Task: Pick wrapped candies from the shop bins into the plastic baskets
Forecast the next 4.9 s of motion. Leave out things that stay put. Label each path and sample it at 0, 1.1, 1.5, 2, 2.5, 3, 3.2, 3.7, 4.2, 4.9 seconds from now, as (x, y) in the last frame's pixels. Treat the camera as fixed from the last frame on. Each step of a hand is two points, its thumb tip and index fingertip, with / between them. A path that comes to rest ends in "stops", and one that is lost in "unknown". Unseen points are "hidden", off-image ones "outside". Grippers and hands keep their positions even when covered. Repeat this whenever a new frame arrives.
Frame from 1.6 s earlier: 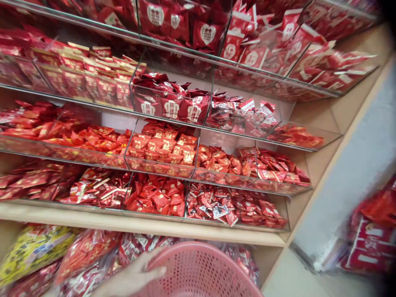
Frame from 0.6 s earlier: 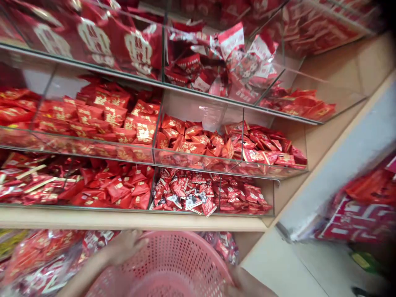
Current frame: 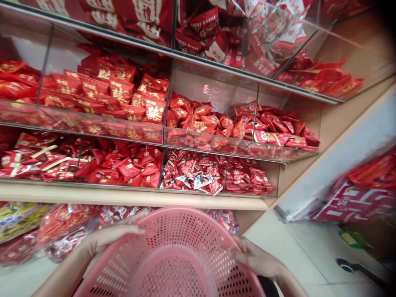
pink plastic basket: (170, 264) (182, 244) (179, 242) (179, 245) (175, 253) (164, 256) (165, 252) (168, 256) (171, 263) (164, 271)
red candy packet with couple picture: hidden hidden (200, 182) (200, 180) (171, 248) (163, 258) (164, 262) stops
left hand: (142, 231)/(152, 216) (139, 215)/(155, 200) (142, 214)/(156, 199) (143, 217)/(158, 199) (144, 218)/(158, 199) (136, 220)/(152, 201) (136, 220)/(152, 201) (137, 218)/(151, 200) (139, 219)/(154, 200) (139, 220)/(154, 200)
right hand: (230, 253)/(216, 246) (229, 194)/(227, 200) (205, 177)/(209, 188) (206, 176)/(211, 183) (181, 236)/(191, 245) (175, 273)/(178, 284) (179, 237)/(181, 247) (186, 186)/(189, 187) (195, 176)/(196, 180) (190, 237)/(191, 241)

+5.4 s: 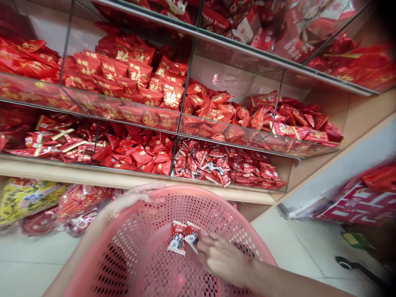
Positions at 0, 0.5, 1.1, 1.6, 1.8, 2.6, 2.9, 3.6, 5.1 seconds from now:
pink plastic basket: (176, 252) (180, 246) (182, 235) (178, 240) (177, 241) (177, 249) (177, 246) (178, 240) (173, 251)
red candy packet with couple picture: hidden hidden hidden hidden (193, 163) hidden hidden (160, 244) (160, 244)
right hand: (203, 262)/(203, 259) (193, 241)/(195, 230) (199, 163)/(202, 161) (191, 164)/(192, 163) (195, 161)/(197, 161) (180, 229)/(177, 230) (157, 243)/(154, 246) (186, 151)/(189, 162) (175, 219)/(177, 223)

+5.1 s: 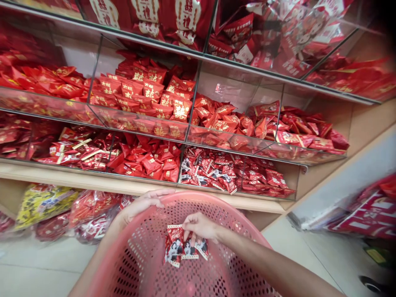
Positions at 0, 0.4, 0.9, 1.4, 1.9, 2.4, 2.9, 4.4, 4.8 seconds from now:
pink plastic basket: (183, 257) (187, 250) (189, 248) (190, 249) (191, 255) (190, 250) (187, 244) (189, 254) (190, 255)
red candy packet with couple picture: hidden hidden hidden (213, 166) (221, 168) (201, 229) (191, 234) stops
red candy packet with couple picture: hidden hidden hidden hidden hidden hidden hidden (207, 201) (220, 245)
right hand: (183, 226)/(185, 230) (196, 192)/(201, 201) (208, 161)/(208, 167) (215, 158)/(215, 162) (231, 165)/(230, 171) (199, 214)/(201, 221) (187, 219)/(187, 222) (213, 193)/(215, 200) (219, 229)/(222, 234)

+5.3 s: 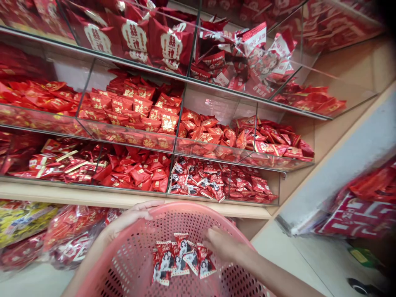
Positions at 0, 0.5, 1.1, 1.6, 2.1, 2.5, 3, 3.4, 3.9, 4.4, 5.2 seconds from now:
pink plastic basket: (176, 262) (179, 259) (178, 251) (176, 254) (177, 264) (179, 262) (176, 258) stops
red candy packet with couple picture: hidden hidden hidden hidden (189, 214) (201, 250) (197, 248) stops
red candy packet with couple picture: hidden hidden hidden hidden hidden hidden hidden hidden hidden (211, 187) (176, 244)

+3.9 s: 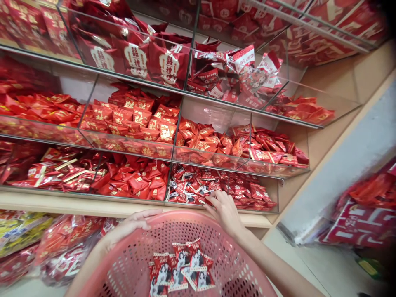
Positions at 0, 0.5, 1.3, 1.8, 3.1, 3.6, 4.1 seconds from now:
pink plastic basket: (176, 267) (176, 268) (174, 268) (173, 268) (176, 276) (174, 279) (173, 272)
red candy packet with couple picture: hidden (209, 195) (174, 256) (171, 257) stops
red candy packet with couple picture: hidden hidden hidden hidden (219, 204) (193, 251) (185, 245)
right hand: (206, 204)/(206, 199) (209, 191)/(206, 193) (175, 237)/(182, 248) (172, 236)/(174, 241) (219, 212)/(219, 222) (197, 232)/(201, 243) (189, 228)/(192, 235)

